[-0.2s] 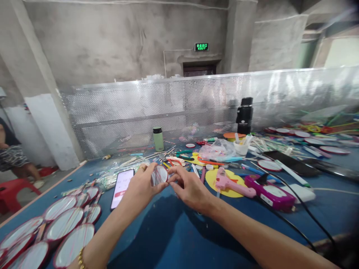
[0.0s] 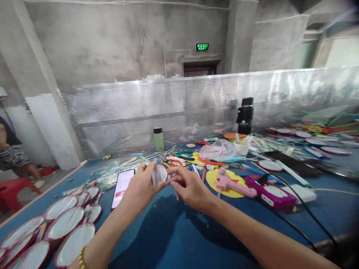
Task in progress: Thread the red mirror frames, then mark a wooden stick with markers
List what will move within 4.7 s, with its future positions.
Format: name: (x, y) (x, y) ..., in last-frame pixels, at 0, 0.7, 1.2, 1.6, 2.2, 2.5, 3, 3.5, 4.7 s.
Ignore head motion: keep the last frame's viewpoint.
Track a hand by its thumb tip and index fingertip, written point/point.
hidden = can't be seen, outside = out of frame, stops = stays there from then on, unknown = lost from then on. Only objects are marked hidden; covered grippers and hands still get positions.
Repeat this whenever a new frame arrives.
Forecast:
small round red mirror frame: (159, 176) (161, 175) (162, 176) (164, 175) (164, 177) (167, 181) (168, 179) (167, 182) (167, 184)
left hand: (163, 180)/(157, 164) (164, 181)/(159, 162) (163, 183)/(160, 167) (166, 185)/(162, 164) (168, 186)/(165, 166) (170, 193)/(168, 169) (164, 170)/(165, 177) (163, 175)/(166, 176) (160, 178)/(162, 176)
right hand: (171, 183)/(168, 176) (169, 180)/(171, 174) (170, 187)/(166, 176) (168, 180)/(167, 180) (167, 175)/(172, 181) (169, 172)/(173, 182) (173, 174)/(178, 183) (173, 179)/(174, 183) (172, 179)/(175, 185)

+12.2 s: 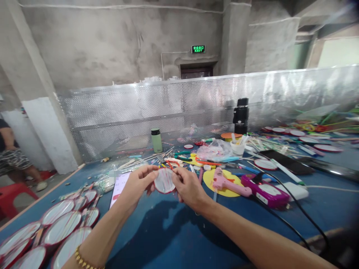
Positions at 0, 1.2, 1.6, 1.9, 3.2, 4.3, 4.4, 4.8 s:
small round red mirror frame: (164, 181) (163, 187) (163, 189) (162, 189) (162, 189) (164, 188) (162, 187) (160, 187)
left hand: (161, 173)/(161, 172) (166, 178)/(162, 186) (162, 176)/(160, 187) (161, 175)/(160, 185) (162, 176)/(162, 186) (166, 180)/(165, 184) (166, 181)/(165, 183) (160, 177)/(164, 177)
right hand: (171, 175)/(172, 182) (173, 172)/(170, 171) (169, 177)/(165, 177) (167, 178)/(165, 179) (167, 177)/(166, 179) (164, 180)/(163, 185) (163, 183)/(164, 186) (156, 200)/(162, 191)

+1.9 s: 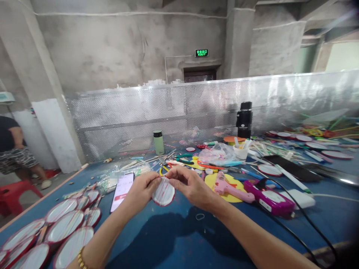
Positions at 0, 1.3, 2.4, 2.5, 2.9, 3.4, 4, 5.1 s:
left hand: (163, 178)/(161, 188) (163, 178)/(163, 189) (167, 183)/(166, 187) (167, 183)/(166, 185) (162, 180)/(165, 180) (160, 178)/(170, 181) (160, 179)/(170, 180) (166, 181)/(174, 176)
right hand: (168, 180)/(166, 181) (168, 180)/(167, 182) (166, 182)/(164, 188) (164, 186)/(165, 188) (157, 202)/(163, 194) (156, 203)/(162, 200) (158, 202)/(162, 201) (166, 188)/(166, 192)

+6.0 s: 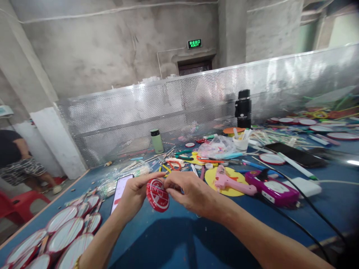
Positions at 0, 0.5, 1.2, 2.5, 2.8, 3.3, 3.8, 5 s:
right hand: (170, 190)/(168, 194) (153, 209)/(157, 198) (156, 200)/(159, 197) (155, 203)/(159, 200) stops

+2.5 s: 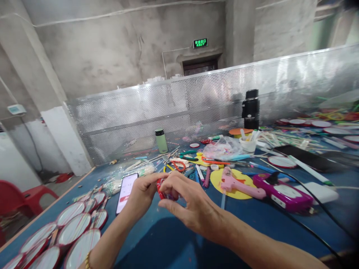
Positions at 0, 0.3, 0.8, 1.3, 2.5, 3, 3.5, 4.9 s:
small round red mirror frame: (167, 191) (167, 191) (166, 191) (166, 191) (165, 191) (162, 191) (156, 188) (170, 193)
left hand: (162, 180)/(172, 179) (162, 180)/(172, 178) (162, 179)/(172, 178) (162, 179)/(171, 178) (163, 181)/(170, 178) (161, 182)/(168, 176) (158, 182)/(162, 171) (165, 187)/(173, 186)
right hand: (161, 203)/(165, 200) (161, 202)/(165, 199) (161, 202)/(165, 197) (159, 203)/(167, 200) (159, 204)/(165, 198) (159, 212)/(165, 197) (161, 210)/(167, 192) (180, 167)/(182, 174)

